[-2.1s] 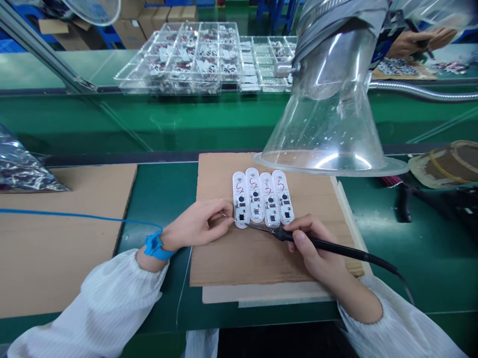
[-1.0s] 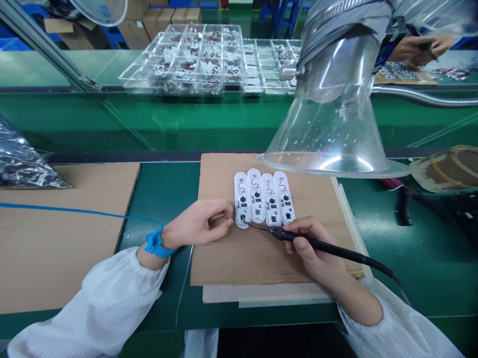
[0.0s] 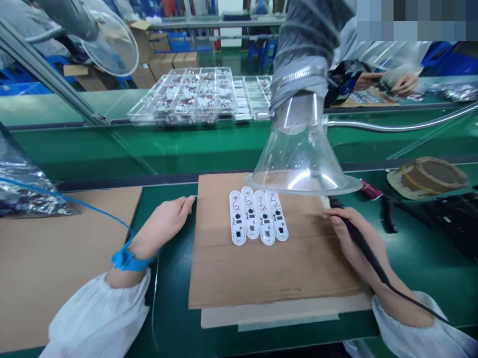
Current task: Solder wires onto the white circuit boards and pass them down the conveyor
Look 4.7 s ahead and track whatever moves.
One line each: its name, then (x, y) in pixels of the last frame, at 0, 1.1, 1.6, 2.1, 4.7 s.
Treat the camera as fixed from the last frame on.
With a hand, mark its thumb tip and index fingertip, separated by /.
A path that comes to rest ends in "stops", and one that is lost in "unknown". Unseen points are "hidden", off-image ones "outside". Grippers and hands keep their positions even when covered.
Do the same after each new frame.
black soldering iron: (357, 237) (377, 213) (375, 227) (391, 248) hidden
brown cardboard sheet: (273, 244) (268, 221) (262, 228) (276, 248) (278, 226)
left hand: (196, 196)/(190, 213) (195, 184)/(191, 201) (197, 191)/(195, 204) (206, 213)/(199, 225) (249, 201)/(251, 204)
right hand: (329, 220)/(322, 215) (346, 193)/(339, 183) (350, 204)/(341, 191) (370, 231)/(359, 213) (258, 211)/(251, 208)

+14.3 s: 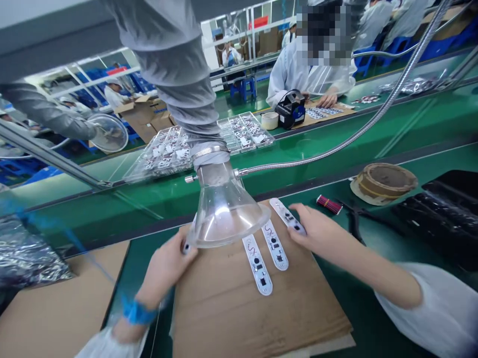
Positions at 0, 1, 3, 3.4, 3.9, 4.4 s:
black soldering iron: hidden hidden (466, 257) (307, 237) (303, 241) (307, 239)
white oval circuit board: (190, 237) (215, 251) (219, 258) stops
white oval circuit board: (273, 243) (242, 246) (244, 251) stops
white oval circuit board: (288, 217) (252, 237) (256, 244) stops
left hand: (198, 240)/(192, 242) (216, 250)/(209, 256) (200, 246)/(195, 253) (202, 248)/(196, 256) (203, 249)/(196, 257) (202, 249)/(192, 259)
right hand: (288, 225)/(287, 211) (252, 261)/(241, 245) (392, 224)/(398, 227) (291, 225)/(299, 236) (284, 232)/(290, 240) (290, 229)/(294, 237)

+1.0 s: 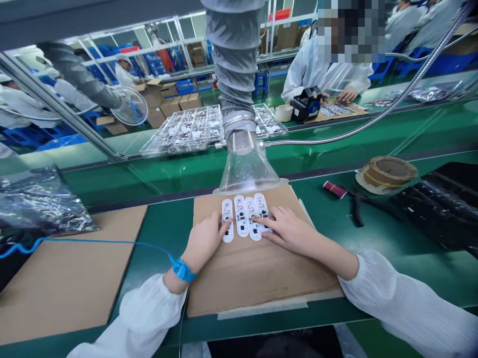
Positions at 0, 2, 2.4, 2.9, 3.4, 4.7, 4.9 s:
black soldering iron: hidden (453, 219) (317, 209) (312, 212) (317, 210) (301, 216) (300, 218)
left hand: (229, 220)/(221, 225) (216, 214)/(210, 220) (217, 215)/(211, 222) (218, 217)/(211, 223) (218, 216)/(208, 223) stops
right hand: (261, 231)/(252, 218) (395, 195)/(399, 202) (304, 198)/(308, 210) (296, 205)/(300, 213) (301, 202)/(303, 210) (287, 210)/(290, 217) (284, 212)/(287, 220)

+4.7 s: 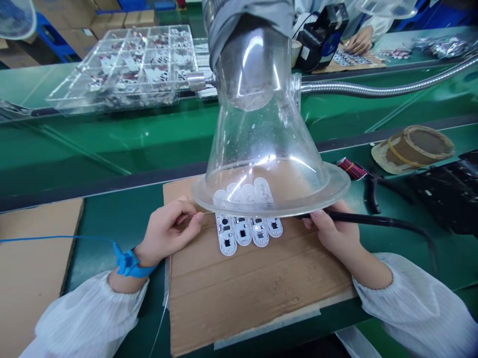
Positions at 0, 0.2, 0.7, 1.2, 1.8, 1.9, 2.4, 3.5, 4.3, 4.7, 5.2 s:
black soldering iron: (329, 215) (326, 216) (326, 215) (320, 218) (308, 216) (306, 215) (301, 217) (300, 219) (286, 230) (285, 231) (282, 230)
thin solder wire: (169, 283) (169, 284) (169, 286) (168, 285) (163, 292) (163, 292) (164, 292) (160, 291) stops
left hand: (199, 213)/(185, 227) (200, 213)/(185, 226) (198, 213)/(192, 220) (200, 213)/(190, 226) (191, 206)/(186, 214) (191, 207)/(187, 214) (195, 209)/(191, 214) (188, 207)/(183, 214) (188, 210)/(181, 218) (183, 209)/(176, 218) (187, 211)/(179, 220)
right hand: (309, 205)/(308, 212) (303, 208)/(303, 215) (308, 206)/(305, 211) (296, 209)/(298, 216) (291, 206)/(292, 214) (286, 207)/(287, 215) (279, 210)/(282, 217) (278, 213)/(277, 212) (262, 222)/(263, 222) (260, 224)/(261, 222) (255, 226)/(257, 222)

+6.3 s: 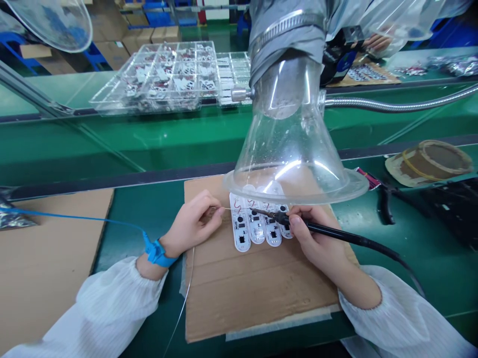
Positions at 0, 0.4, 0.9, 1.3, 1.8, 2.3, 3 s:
black soldering iron: (314, 227) (368, 245) (387, 278) (378, 275) (378, 275) (375, 275) (368, 275)
thin solder wire: (191, 275) (190, 289) (232, 307) stops
left hand: (220, 208)/(219, 213) (220, 208)/(221, 210) (269, 232)/(270, 236) stops
right hand: (291, 215)/(289, 219) (333, 233)/(341, 225) (360, 256)/(358, 262) (346, 255)/(347, 258) (348, 256)/(346, 258) (344, 256)/(343, 257) (335, 258)/(338, 258)

